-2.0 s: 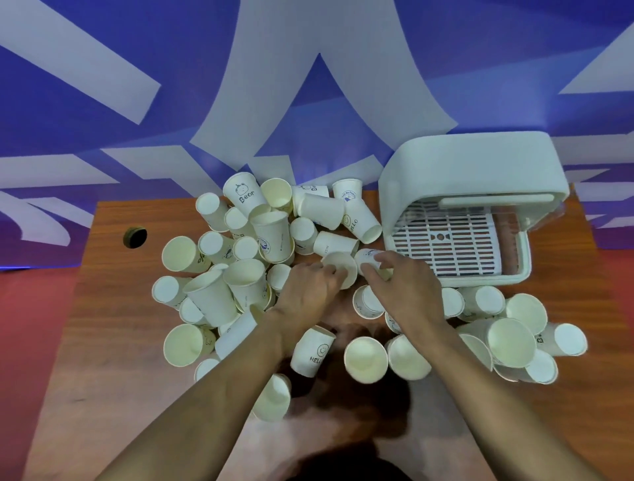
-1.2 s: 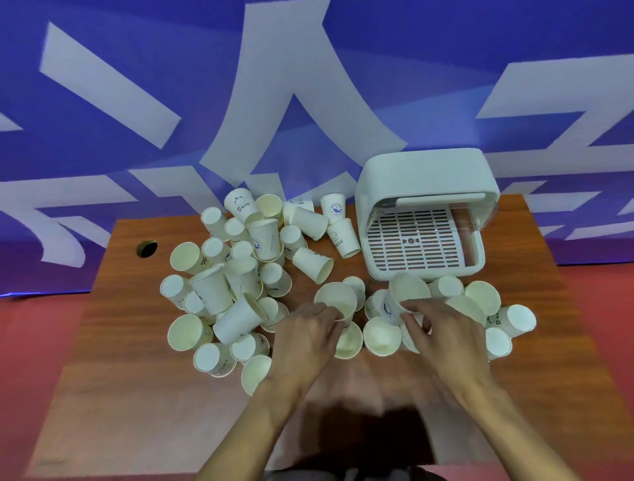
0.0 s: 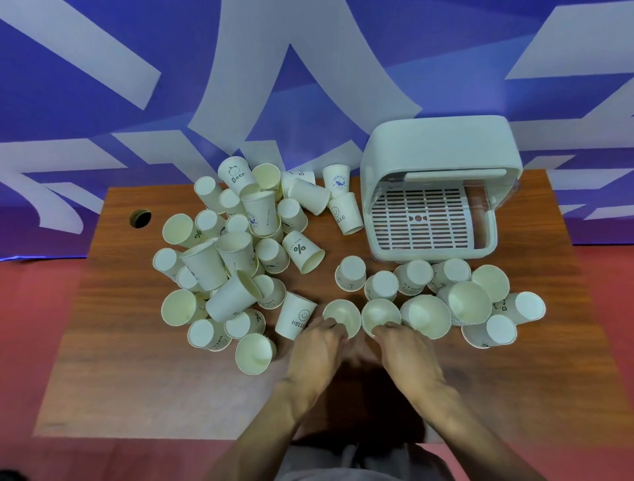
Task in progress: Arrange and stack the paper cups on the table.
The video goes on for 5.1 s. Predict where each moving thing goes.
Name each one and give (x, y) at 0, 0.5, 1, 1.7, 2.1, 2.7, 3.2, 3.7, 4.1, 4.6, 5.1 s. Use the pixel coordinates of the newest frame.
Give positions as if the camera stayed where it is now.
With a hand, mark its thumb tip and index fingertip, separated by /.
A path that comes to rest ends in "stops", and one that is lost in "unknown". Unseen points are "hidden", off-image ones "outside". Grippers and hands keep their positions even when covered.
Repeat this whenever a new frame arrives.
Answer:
paper cup with HELLO smiley: (295, 315) (295, 315) (290, 315) (307, 271) (384, 280) (387, 317) (382, 317) (381, 311) (376, 314) stops
white paper cup: (234, 297) (234, 297) (251, 282) (278, 259) (335, 281) (343, 316) (341, 319) (342, 318) (336, 315) stops
white paper cup: (268, 292) (268, 292) (268, 292) (268, 292) (268, 292) (268, 292) (268, 292) (268, 292) (268, 292) (268, 292) (267, 306)
left hand: (344, 345)/(339, 347) (286, 313)/(289, 301) (224, 318)/(234, 310) (277, 280)/(266, 282) (342, 304)/(331, 304) (343, 342)/(334, 341) (345, 337)/(339, 333) (344, 336)/(340, 334) (328, 331)/(327, 321) (283, 374)/(262, 359) (266, 391)/(256, 383)
right hand: (390, 344)/(381, 344) (315, 300)/(315, 301) (302, 294)/(300, 291) (303, 275)/(303, 274) (384, 304)/(386, 299) (391, 345)/(389, 341) (382, 345)/(382, 350) (377, 331)/(375, 338) (358, 307)/(362, 311) (272, 306)/(268, 284) (264, 302)/(257, 282)

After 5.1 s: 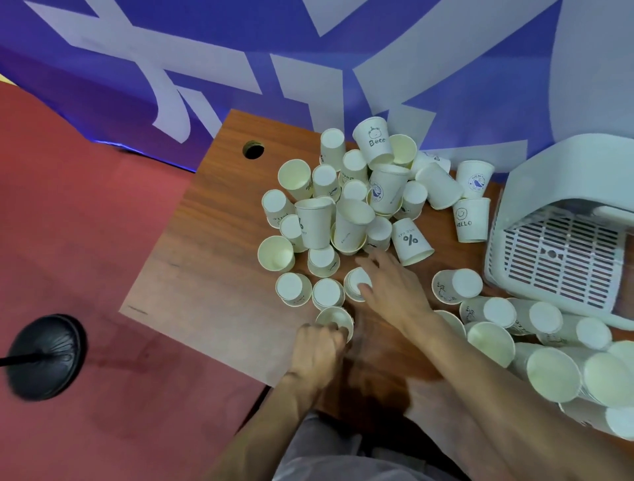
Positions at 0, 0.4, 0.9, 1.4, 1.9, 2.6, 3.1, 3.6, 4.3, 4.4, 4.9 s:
white paper cup: (335, 323) (334, 316) (340, 316) (383, 282) (469, 330) (445, 332) stops
white paper cup: (358, 285) (362, 310) (373, 335) (426, 285) (531, 339) (503, 348) (488, 343) stops
white paper cup: (293, 289) (293, 289) (293, 289) (293, 289) (293, 289) (293, 289) (293, 289) (293, 289) (299, 293) (302, 296) (320, 300)
paper cup with percent sign: (328, 295) (328, 295) (328, 295) (328, 295) (328, 295) (328, 295) (328, 295) (328, 295) (325, 297) (326, 301) (353, 326)
left hand: (333, 366)/(329, 356) (338, 347)/(339, 342) (340, 358)/(340, 342) (377, 325)/(377, 321) (425, 376)/(440, 373) (434, 359)/(421, 353) (436, 348)/(424, 337) (401, 352)/(403, 344) (285, 317)/(285, 288) (291, 320)/(291, 287) (332, 329)/(321, 306)
right hand: (364, 282)/(360, 259) (361, 338)/(370, 321) (375, 325)/(370, 307) (421, 312)/(421, 304) (526, 377)/(528, 367) (499, 375)/(497, 372) (487, 370)/(475, 366) (465, 337)/(461, 325) (334, 316)/(324, 284) (338, 319)/(325, 285) (361, 330)/(364, 306)

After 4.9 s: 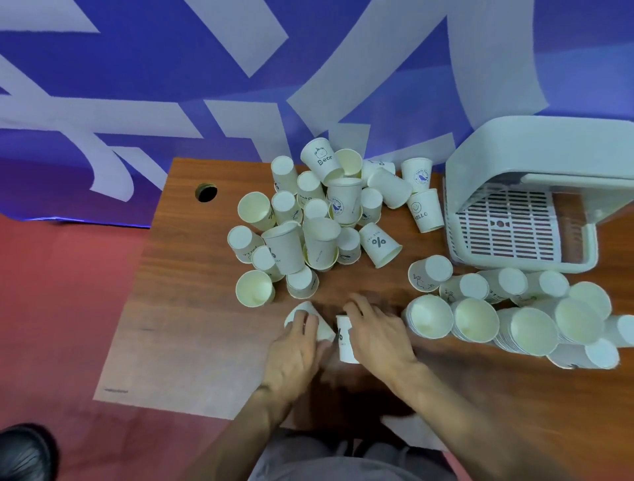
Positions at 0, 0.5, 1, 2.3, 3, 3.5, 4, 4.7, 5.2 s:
white paper cup: (310, 322) (299, 313) (331, 313) (434, 315) stops
paper cup with percent sign: (348, 339) (354, 339) (366, 310) (489, 319) (483, 319) stops
white paper cup: (321, 241) (321, 241) (321, 241) (321, 241) (321, 241) (323, 249) (335, 256) (351, 263) (427, 281)
white paper cup: hidden hidden hidden hidden hidden hidden (355, 270) (374, 278) (506, 277)
left hand: (329, 348)/(313, 329) (310, 332)/(289, 297) (345, 332)/(334, 334) (435, 343)/(427, 341) (406, 298)/(406, 276) (321, 271)/(323, 275) (351, 290)/(334, 285) (361, 288)/(349, 289) (432, 312)/(417, 313)
right hand: (356, 341)/(353, 316) (358, 329)/(347, 314) (373, 350)/(373, 340) (490, 348)/(492, 347) (451, 303)/(453, 306) (362, 259)/(362, 259) (349, 286)/(349, 238) (379, 290)/(383, 288) (502, 308)/(498, 298)

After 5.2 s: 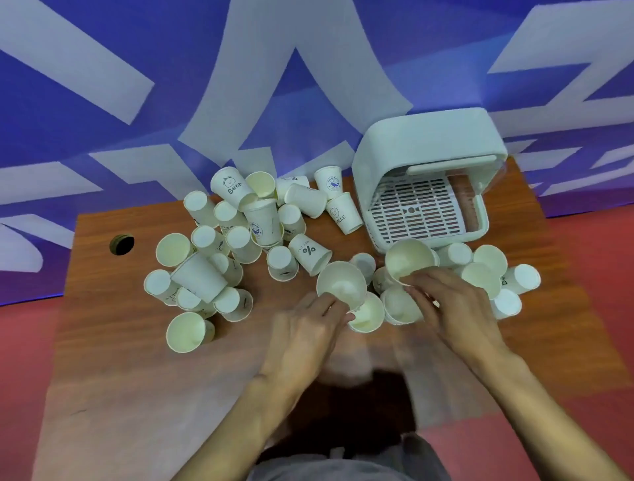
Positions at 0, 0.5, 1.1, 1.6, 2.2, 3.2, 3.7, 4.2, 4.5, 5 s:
paper cup with percent sign: (310, 254) (310, 254) (310, 254) (310, 254) (310, 251) (314, 258) (401, 259) (439, 297) (418, 305) (412, 299)
white paper cup: (341, 285) (371, 307) (363, 310) (366, 308) (363, 313) (363, 313) (363, 313) hidden hidden hidden
white paper cup: (409, 262) (412, 299) (404, 304) (407, 305) hidden (401, 301) (401, 301) hidden hidden hidden
white paper cup: (282, 263) (282, 263) (282, 263) (282, 263) (283, 262) (293, 293) (344, 275) (371, 306) stops
left hand: (351, 312)/(339, 316) (374, 344)/(367, 342) (366, 332)/(362, 334) (374, 321)/(368, 324) (297, 267)/(272, 255) (299, 289)/(293, 286) (357, 296)/(348, 297) (378, 332)/(374, 332) (378, 329)/(375, 334) (373, 332)/(375, 336)
right hand: (410, 291)/(406, 283) (413, 325)/(409, 320) (404, 325)/(401, 327) (400, 318)/(401, 324) (317, 256)/(333, 265) (325, 276)/(323, 275) (412, 287)/(407, 279) (443, 329)/(437, 320) (421, 335)/(417, 332) (419, 330)/(407, 328)

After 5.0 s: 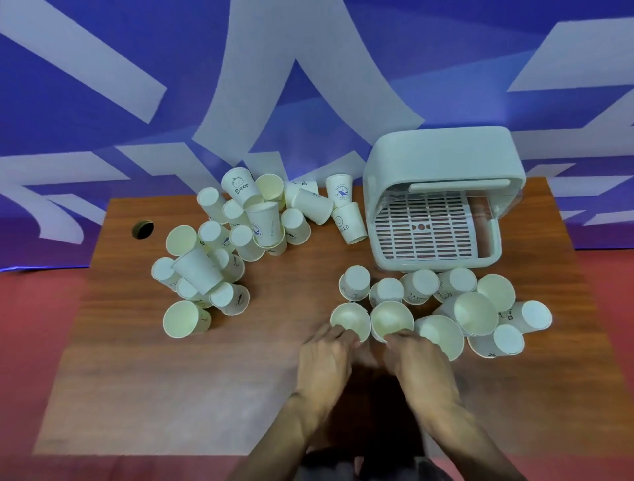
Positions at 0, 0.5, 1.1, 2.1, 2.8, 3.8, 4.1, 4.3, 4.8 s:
paper cup with percent sign: (391, 320) (368, 315) (368, 315) (368, 315) hidden hidden hidden hidden hidden
white paper cup: (350, 322) (318, 322) (318, 322) hidden hidden hidden hidden hidden hidden
white paper cup: (198, 270) (198, 270) (201, 270) (348, 310) (350, 325) (346, 327) stops
white paper cup with blue logo: (265, 223) (265, 223) (264, 227) (414, 309) (394, 323) (381, 326) (388, 327) (393, 327) (405, 329)
left hand: (352, 347)/(352, 352) (286, 294)/(291, 286) (190, 258)/(182, 255) (346, 329)/(341, 333) (350, 358)/(342, 351) (334, 329)/(334, 319) (254, 269)/(257, 265) (245, 270)/(239, 270) (222, 314)/(227, 295)
right hand: (399, 353)/(388, 349) (309, 297)/(299, 290) (255, 220)/(253, 204) (404, 335)/(402, 326) (382, 339)/(387, 350) (369, 312)/(377, 321) (293, 260)/(293, 258) (280, 251)/(276, 243) (298, 272)/(286, 266)

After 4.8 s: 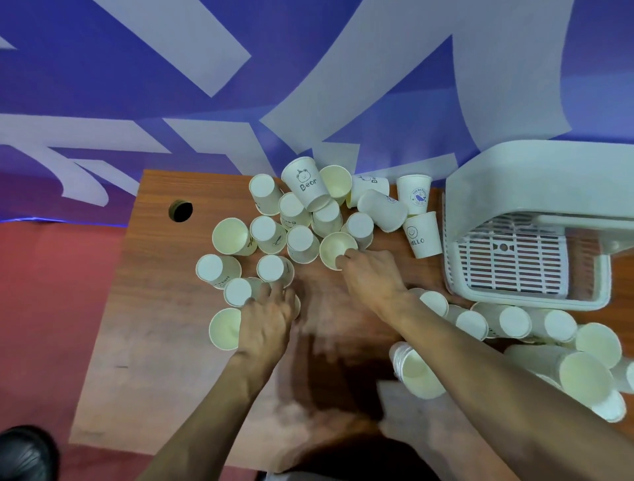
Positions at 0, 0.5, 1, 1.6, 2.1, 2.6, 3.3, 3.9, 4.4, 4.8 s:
white paper cup with blue logo: (479, 369) (493, 374) (493, 374) (493, 374) (493, 374) (493, 374) hidden hidden hidden hidden
paper cup with percent sign: (338, 251) (364, 283) (431, 283) (543, 359) (540, 367) (382, 340) (495, 380) (482, 373) stops
white paper cup: (291, 305) (338, 328) (366, 303) (442, 368) (440, 374) (321, 352) (429, 378) (425, 367) (424, 371) (423, 373)
left hand: (275, 329)/(282, 308) (346, 344)/(329, 308) (379, 330)/(362, 334) (462, 409)/(448, 404) (457, 415)/(447, 414) (336, 388)/(329, 390) (439, 418)/(430, 416) (439, 406)/(412, 403) (449, 405)/(430, 385) (463, 314)/(454, 289)
right hand: (364, 291)/(353, 284) (397, 334)/(386, 322) (438, 313)/(440, 307) (577, 399)/(573, 389) (570, 417)/(568, 406) (404, 379)/(402, 377) (515, 429)/(507, 417) (487, 412)/(492, 419) (490, 414)/(487, 400) outside

